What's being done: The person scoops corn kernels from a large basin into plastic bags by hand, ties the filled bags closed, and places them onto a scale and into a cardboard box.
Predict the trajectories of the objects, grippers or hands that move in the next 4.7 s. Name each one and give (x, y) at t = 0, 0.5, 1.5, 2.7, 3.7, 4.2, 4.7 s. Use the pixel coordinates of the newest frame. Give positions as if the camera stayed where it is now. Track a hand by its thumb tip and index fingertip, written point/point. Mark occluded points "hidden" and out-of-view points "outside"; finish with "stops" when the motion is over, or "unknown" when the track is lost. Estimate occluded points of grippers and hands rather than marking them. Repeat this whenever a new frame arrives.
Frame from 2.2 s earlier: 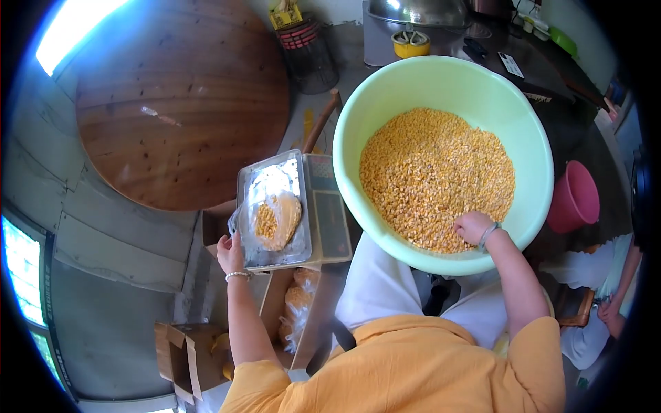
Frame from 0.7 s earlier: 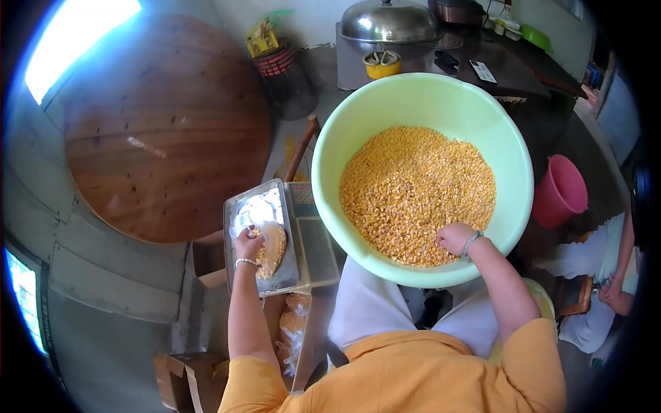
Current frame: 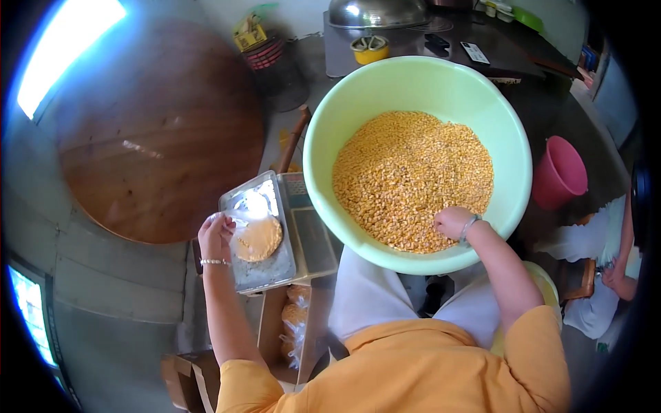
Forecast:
clear plastic bag of corn kernels: (256, 236) (268, 210) (403, 213) (416, 214) (418, 217) (408, 218) (412, 221)
left hand: (220, 215)/(223, 220) (219, 173)/(225, 170) (404, 182)/(402, 176) (407, 216)/(410, 197) (407, 210)/(412, 200) (401, 198)/(406, 188) (407, 203)/(409, 201)
right hand: (440, 226)/(439, 230) (440, 214)/(440, 217) (404, 205)/(400, 188) (412, 184)/(400, 189) (418, 181)/(414, 198) (411, 202)/(408, 200) (413, 200)/(411, 198)

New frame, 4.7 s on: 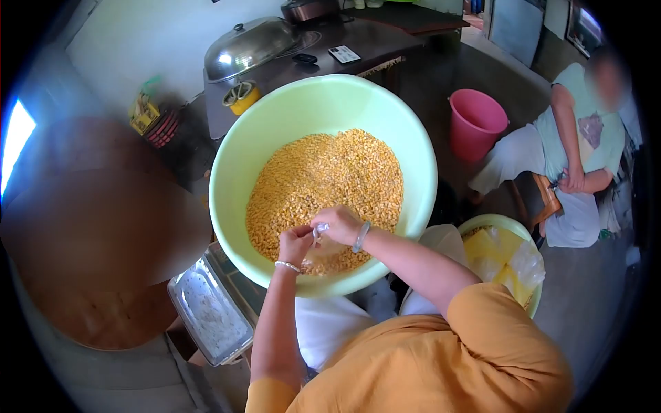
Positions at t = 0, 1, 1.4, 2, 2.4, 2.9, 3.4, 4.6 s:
clear plastic bag of corn kernels: (326, 246) (319, 243) (325, 242) (328, 244) (329, 237) (317, 235) (307, 251) (261, 261)
left hand: (316, 232)/(318, 229) (291, 231)/(291, 228) (309, 218)/(309, 206) (325, 233)/(323, 224) (318, 226)/(321, 232) (305, 219)/(310, 223) (294, 241)/(297, 244) (243, 245)/(250, 244)
right hand: (317, 228)/(314, 227) (332, 219)/(332, 223) (313, 225)/(312, 221) (313, 222)/(316, 221) (327, 188)/(326, 196) (338, 193)/(337, 201) (312, 228)/(311, 227) (332, 205)/(329, 206)

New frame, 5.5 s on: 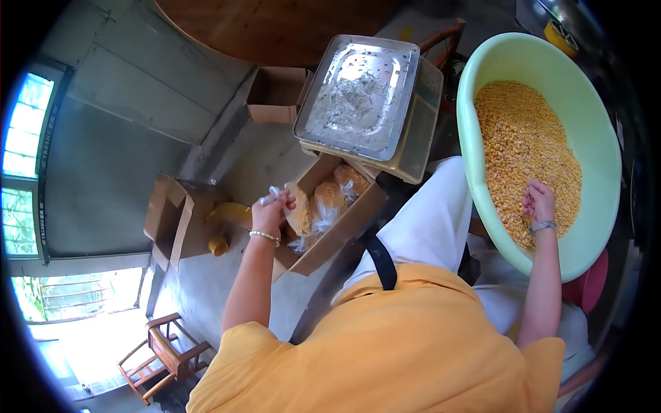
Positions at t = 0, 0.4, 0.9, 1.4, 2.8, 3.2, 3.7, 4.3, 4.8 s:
clear plastic bag of corn kernels: (296, 211) (295, 235) (297, 231) (299, 228) hidden hidden hidden hidden hidden
empty clear plastic bag: hidden hidden hidden hidden (509, 344) (505, 343) (513, 353) (538, 312) (562, 249)
left hand: (284, 194)/(287, 193) (282, 233)/(283, 234) (305, 246)/(301, 246) (313, 235)/(308, 244) (526, 232)/(529, 233) (525, 233)/(527, 234) (529, 235)/(533, 236) (551, 317)/(565, 298) (567, 229)/(563, 233)
right hand: (530, 185)/(528, 182) (530, 190)/(526, 187) (529, 191)/(525, 188) (524, 192)/(520, 189) (508, 345)/(510, 350) (511, 345)/(509, 349) (528, 353)/(526, 353) (568, 300)/(567, 298) (532, 287)/(567, 274)

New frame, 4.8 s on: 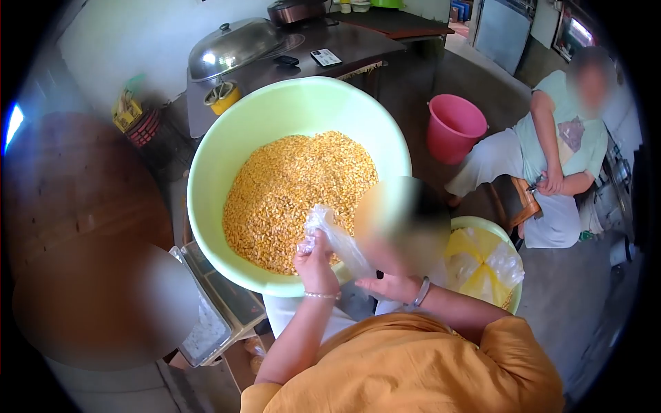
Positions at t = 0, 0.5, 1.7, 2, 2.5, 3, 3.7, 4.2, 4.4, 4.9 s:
empty clear plastic bag: (337, 240) (330, 245) (346, 249) (348, 231) (336, 248) (327, 239) (317, 248) (331, 232) (319, 236) (300, 229)
left hand: (318, 230)/(323, 233) (272, 231)/(279, 230) (336, 251)/(338, 244) (300, 244)/(307, 237) (288, 240)/(296, 241) (342, 256)/(322, 232) (286, 240)/(290, 237) (310, 251)/(302, 243) (295, 240)/(295, 241) (276, 233)/(273, 240)
right hand: (360, 281)/(368, 234) (380, 242)/(382, 253) (359, 242)/(356, 239) (389, 222)/(385, 222) (386, 226)/(387, 201) (337, 221)/(328, 218) (344, 233)/(338, 232) (348, 207)/(337, 203) (333, 231)/(332, 223) (304, 189)/(303, 182)

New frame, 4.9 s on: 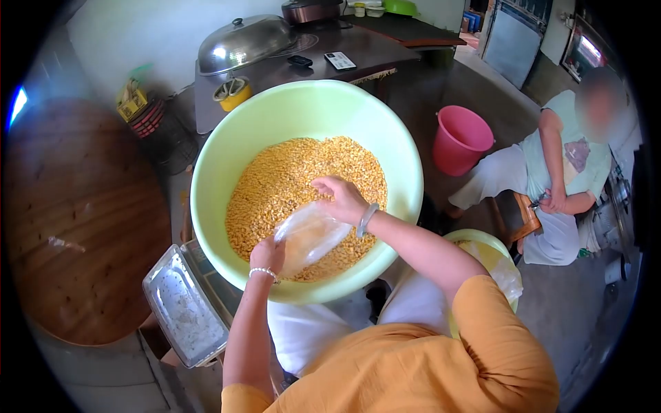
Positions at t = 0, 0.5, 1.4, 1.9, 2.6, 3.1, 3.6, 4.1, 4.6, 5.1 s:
empty clear plastic bag: (309, 236) (310, 237) (302, 243) (297, 235) (300, 243) (298, 246) (305, 238) (304, 238) (302, 241) (299, 243)
left hand: (282, 239)/(278, 245) (286, 231)/(279, 217) (301, 258)/(297, 233) (304, 245)/(295, 236) (273, 238)/(265, 235) (279, 245)/(270, 243) (276, 244)/(268, 240) (282, 244)/(267, 236) (270, 247)/(268, 245) (272, 248)/(271, 246)
right hand: (316, 197)/(316, 189) (320, 251)/(313, 244) (314, 247)/(312, 243) (317, 248)/(316, 250) (309, 239)/(284, 221) (300, 230)/(280, 224) (428, 91)/(436, 84) (334, 194)/(330, 185) (322, 208)/(331, 206) (286, 217)/(289, 224)

